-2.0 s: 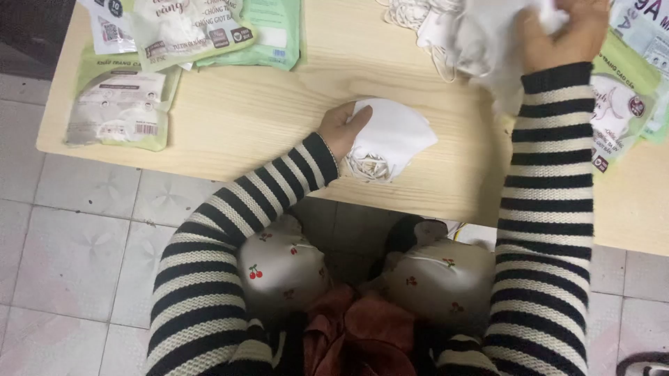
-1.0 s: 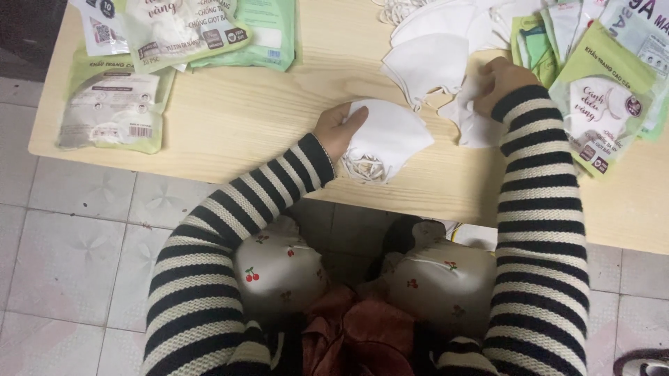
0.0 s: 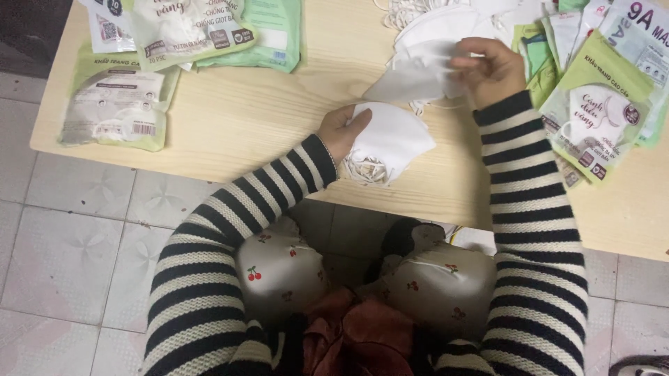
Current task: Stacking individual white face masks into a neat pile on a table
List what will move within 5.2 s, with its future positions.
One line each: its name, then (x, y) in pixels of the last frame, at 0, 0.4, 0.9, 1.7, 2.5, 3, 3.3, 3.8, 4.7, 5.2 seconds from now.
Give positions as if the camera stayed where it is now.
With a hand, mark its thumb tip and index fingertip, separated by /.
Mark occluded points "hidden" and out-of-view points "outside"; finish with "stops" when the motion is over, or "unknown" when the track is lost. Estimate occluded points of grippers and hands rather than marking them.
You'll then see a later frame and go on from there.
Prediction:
stack of white face masks: (387, 140) (382, 142) (383, 143) (380, 148) (384, 147) (384, 146) (384, 145) (371, 149) (382, 151) (382, 150)
white face mask: (418, 75) (399, 86) (404, 84) (382, 129) (395, 134) (395, 134) (395, 134) hidden hidden hidden
white face mask: (431, 65) (431, 65) (431, 65) (431, 65) (432, 70) (439, 84) (460, 62) (419, 114) (397, 115) (392, 143)
left hand: (369, 111)/(379, 110) (377, 110)/(380, 113) (375, 112)/(379, 118) (379, 107)/(381, 108) (368, 124)/(381, 118) (367, 123)/(381, 123) (366, 121)/(380, 118) (364, 101)/(381, 109) (364, 108)/(372, 117) (384, 117)/(384, 116)
right hand: (457, 67)/(456, 49) (407, 124)/(389, 89) (424, 90)/(416, 77) (390, 107)/(399, 111) (414, 94)/(455, 66) (456, 82)/(467, 63) (472, 67)/(490, 59) (424, 111)/(432, 99) (419, 110)/(416, 101) (385, 132)/(399, 125)

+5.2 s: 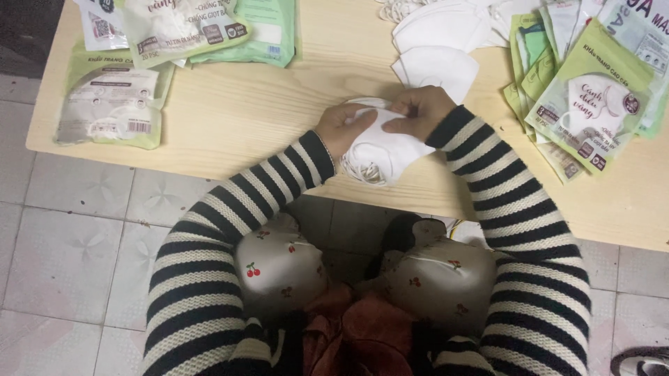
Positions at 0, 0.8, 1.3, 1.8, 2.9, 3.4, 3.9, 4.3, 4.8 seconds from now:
white face mask: (439, 68) (448, 65) (416, 45) (432, 42) (422, 94) (383, 133) (393, 130) (392, 129) hidden
white face mask: hidden hidden hidden hidden hidden (433, 50) (425, 42) (427, 57) (411, 119)
left hand: (382, 110)/(383, 110) (373, 117)/(379, 113) (373, 116)/(381, 112) (372, 118)/(379, 115) (367, 110)/(373, 115) (380, 107)/(382, 104) (370, 113)/(379, 108) (366, 116)/(376, 93) (363, 100)/(376, 100)
right hand: (384, 125)/(398, 119) (414, 89)/(417, 50) (438, 42)/outside (463, 33)/(481, 3) (432, 68)/(436, 71) (390, 113)/(395, 113) (427, 59)/(455, 17) (457, 39)/(456, 45) (425, 93)/(425, 94)

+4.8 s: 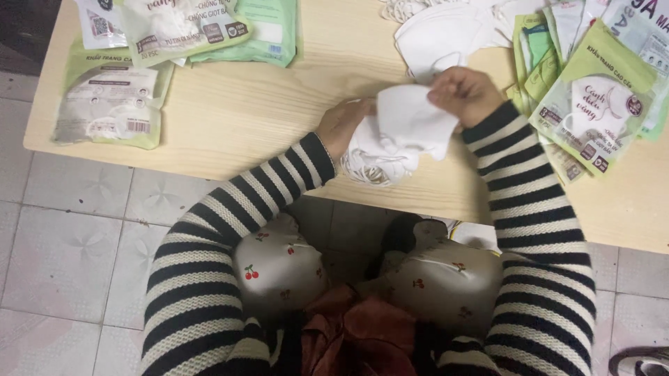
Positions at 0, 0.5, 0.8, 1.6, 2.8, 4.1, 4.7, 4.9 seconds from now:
stack of white face masks: (376, 151) (387, 146) (390, 144) (389, 143) (389, 146) (379, 156) (388, 147) (387, 147)
white face mask: (415, 120) (400, 133) (402, 133) (402, 131) hidden hidden hidden hidden
white face mask: (437, 44) (437, 44) (423, 42) (443, 72) (404, 139) hidden hidden hidden
white face mask: hidden hidden hidden hidden (439, 75) (411, 127) (403, 134) (401, 133)
left hand: (366, 101)/(379, 100) (371, 115)/(378, 112) (373, 117)/(379, 113) (371, 115)/(375, 112) (372, 119)/(376, 114) (367, 104)/(379, 112) (372, 119)/(367, 127) (370, 116)/(364, 128)
right hand: (428, 94)/(429, 95) (431, 52)/(441, 36) (416, 56)/(442, 19) (473, 55)/(471, 64) (437, 73)/(465, 62) (413, 129)/(415, 110) (437, 69)/(460, 68) (437, 82)/(467, 50)

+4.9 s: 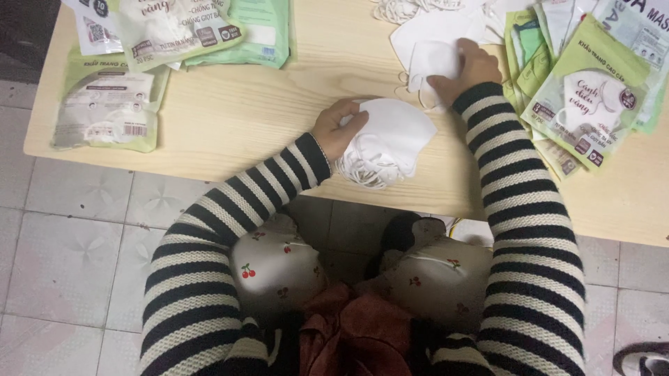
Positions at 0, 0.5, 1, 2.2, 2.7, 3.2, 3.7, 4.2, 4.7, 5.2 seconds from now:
stack of white face masks: (382, 144) (381, 144) (379, 145) (383, 137) (380, 157) (380, 150) (433, 69) (437, 45) (417, 42) (417, 42)
white face mask: (434, 68) (451, 60) (392, 131) (392, 121) hidden hidden hidden hidden hidden hidden
thin stack of white face masks: (420, 29) (420, 29) (420, 29) (445, 62) (394, 112) (359, 78) (364, 102) (372, 115) (366, 116) (361, 125)
white face mask: hidden hidden hidden hidden hidden hidden hidden (453, 42) (446, 49) (373, 122)
left hand: (364, 114)/(359, 126) (364, 111)/(372, 111) (372, 114)/(371, 114) (365, 106)/(362, 108) (351, 93)/(363, 78) (312, 71)/(317, 52) (331, 80)/(342, 69) (353, 98)/(363, 88) (351, 99)/(363, 88) (346, 95)/(361, 86)
right hand: (430, 79)/(459, 47) (466, 47)/(473, 43) (399, 111)/(402, 110) (470, 48)/(475, 48) (414, 88)/(418, 94) (386, 126)/(397, 88) (431, 77)/(453, 43) (475, 45)/(479, 22) (487, 25)/(484, 27) (386, 93)/(382, 92)

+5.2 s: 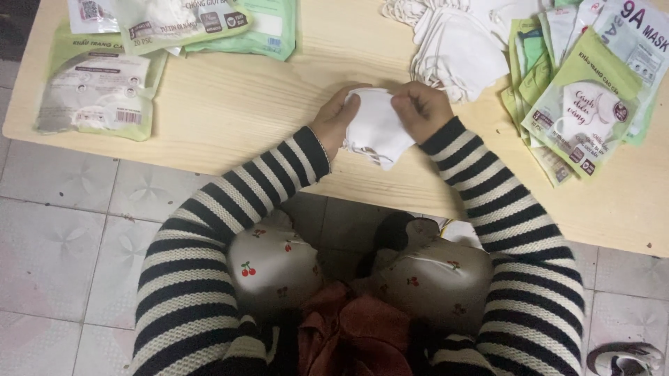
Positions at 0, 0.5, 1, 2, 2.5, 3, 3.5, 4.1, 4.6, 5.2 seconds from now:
white face mask: (468, 52) (468, 52) (462, 48) (462, 48) (460, 50) (417, 104) (390, 125) (390, 123) hidden hidden
white face mask: hidden hidden hidden hidden hidden (465, 41) (465, 41) (458, 52) (431, 75) (382, 127)
left hand: (354, 95)/(369, 86) (362, 104)/(368, 88) (362, 104)/(368, 91) (363, 104)/(369, 92) (362, 103)/(370, 92) (358, 100)/(367, 88) (364, 103)/(370, 92) (364, 104)/(370, 91) (358, 99)/(366, 87) (363, 102)/(365, 88)
right hand: (394, 96)/(390, 94) (458, 61)/(503, 22) (458, 63)/(490, 42) (468, 67)/(487, 48) (485, 52)/(484, 38) (429, 78)/(432, 80) (424, 78)/(422, 76) (450, 68)/(489, 35) (451, 60)/(461, 58) (397, 97)/(397, 94)

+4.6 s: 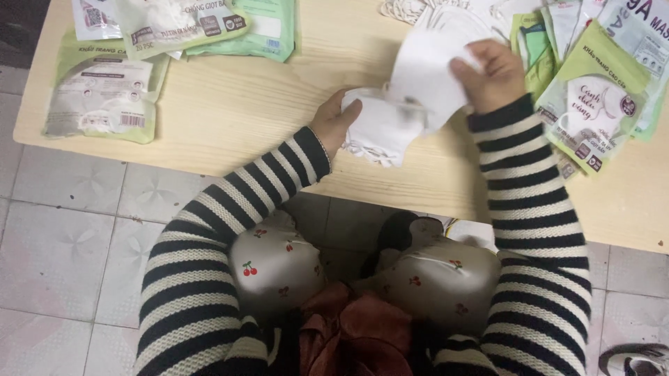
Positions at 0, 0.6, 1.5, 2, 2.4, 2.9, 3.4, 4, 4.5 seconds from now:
white face mask: (431, 75) (382, 128) (386, 124) hidden hidden hidden hidden hidden hidden
white face mask: hidden (466, 54) (455, 56) (393, 118) (387, 125) (387, 125) (386, 124) hidden hidden
white face mask: hidden hidden hidden (464, 49) (464, 49) (457, 51) (454, 54) (391, 123) (390, 125)
right hand: (451, 60)/(460, 57) (397, 98)/(397, 95) (463, 62)/(477, 58) (398, 104)/(408, 97) (399, 91)/(407, 84) (447, 70)/(491, 31) (447, 74)/(478, 42) (395, 104)/(401, 103) (412, 84)/(413, 79)

